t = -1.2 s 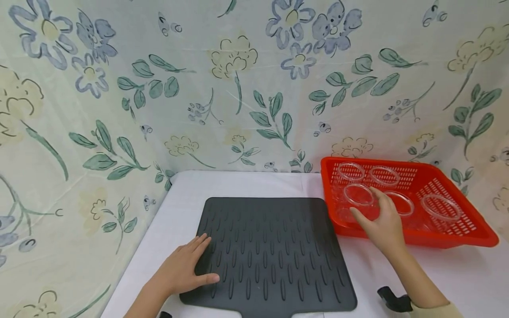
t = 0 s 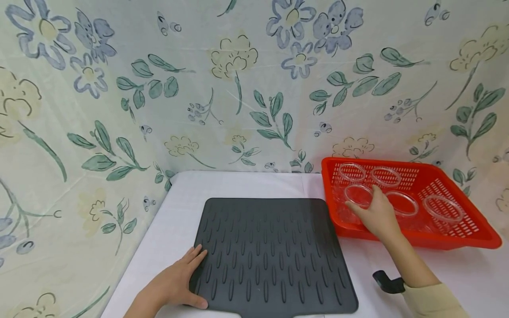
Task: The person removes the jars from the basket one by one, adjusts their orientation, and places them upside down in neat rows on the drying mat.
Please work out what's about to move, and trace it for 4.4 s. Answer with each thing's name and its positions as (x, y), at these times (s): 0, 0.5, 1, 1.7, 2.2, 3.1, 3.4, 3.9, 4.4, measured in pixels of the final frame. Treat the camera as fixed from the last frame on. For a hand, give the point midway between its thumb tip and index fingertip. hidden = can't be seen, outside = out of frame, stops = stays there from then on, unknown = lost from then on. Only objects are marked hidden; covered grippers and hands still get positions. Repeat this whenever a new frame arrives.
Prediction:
clear plastic jar: (353, 205) (353, 206) (355, 205) (365, 199) (370, 196) (360, 204) (354, 209) (343, 217) (329, 225)
right hand: (366, 195) (364, 196) (367, 195) (380, 186) (385, 183) (377, 189) (371, 194) (357, 202) (340, 211)

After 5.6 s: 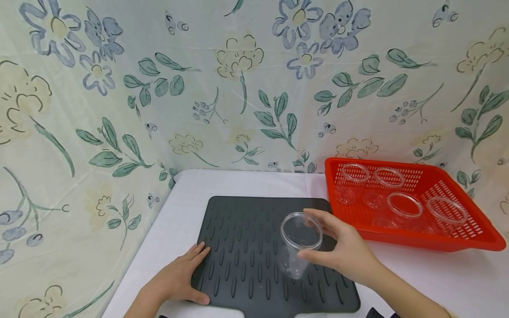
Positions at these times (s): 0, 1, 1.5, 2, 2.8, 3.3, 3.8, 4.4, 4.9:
clear plastic jar: (298, 245) (288, 252) (288, 255) (288, 256) (282, 256) (286, 249) (288, 248) (289, 246) (299, 242)
left hand: (213, 274) (245, 250) (279, 245) (292, 246) (289, 246) (292, 242) (294, 241) (279, 238) (276, 239)
right hand: (305, 231) (294, 241) (293, 245) (292, 246) (295, 247) (292, 262) (289, 263) (307, 256) (325, 244)

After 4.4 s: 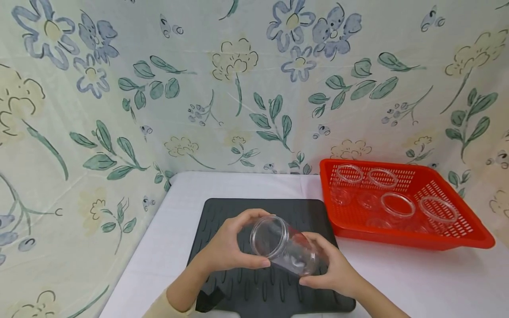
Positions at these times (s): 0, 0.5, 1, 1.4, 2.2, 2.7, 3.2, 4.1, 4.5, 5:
clear plastic jar: (285, 246) (294, 242) (295, 235) (296, 234) (297, 243) (293, 247) (290, 246) (290, 243) (285, 237) (267, 227)
left hand: (274, 239) (271, 239) (275, 241) (283, 248) (292, 261) (293, 264) (288, 264) (222, 266) (214, 276) (214, 278)
right hand: (303, 256) (320, 244) (327, 231) (326, 225) (310, 230) (303, 236) (301, 236) (301, 231) (295, 224) (277, 212)

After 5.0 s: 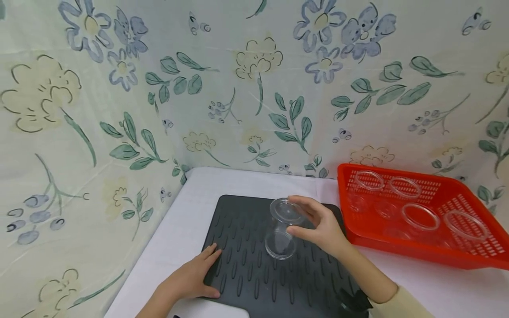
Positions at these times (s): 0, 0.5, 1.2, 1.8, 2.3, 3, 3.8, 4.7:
clear plastic jar: (284, 228) (265, 214) (241, 196) (239, 199) stops
right hand: (294, 214) (271, 201) (245, 183) (243, 187) (242, 190) (264, 193) (303, 214) (361, 215)

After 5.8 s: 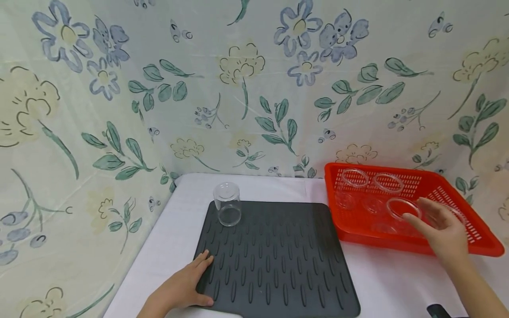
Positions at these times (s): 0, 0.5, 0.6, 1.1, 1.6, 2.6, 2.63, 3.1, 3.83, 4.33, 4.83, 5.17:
clear plastic jar: (395, 217) (395, 217) (395, 217) (396, 218) (396, 217) (398, 213) (398, 213) (399, 206) (390, 205) (371, 209) (356, 214) (348, 216)
right hand: (418, 206) (420, 208) (419, 209) (417, 211) (416, 210) (417, 202) (417, 202) (418, 194) (410, 189) (390, 194) (372, 200) (364, 202)

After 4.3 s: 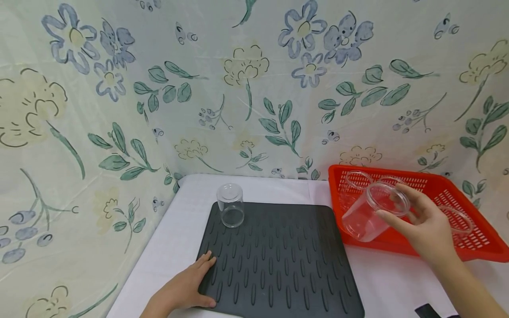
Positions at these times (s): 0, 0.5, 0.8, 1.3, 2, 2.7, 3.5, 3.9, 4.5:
clear plastic jar: (375, 212) (361, 216) (353, 218) (337, 222) (320, 229) (308, 237) (295, 245) (290, 249) (287, 254)
right hand: (395, 197) (377, 202) (369, 204) (352, 208) (332, 217) (319, 224) (302, 233) (298, 238) (295, 243)

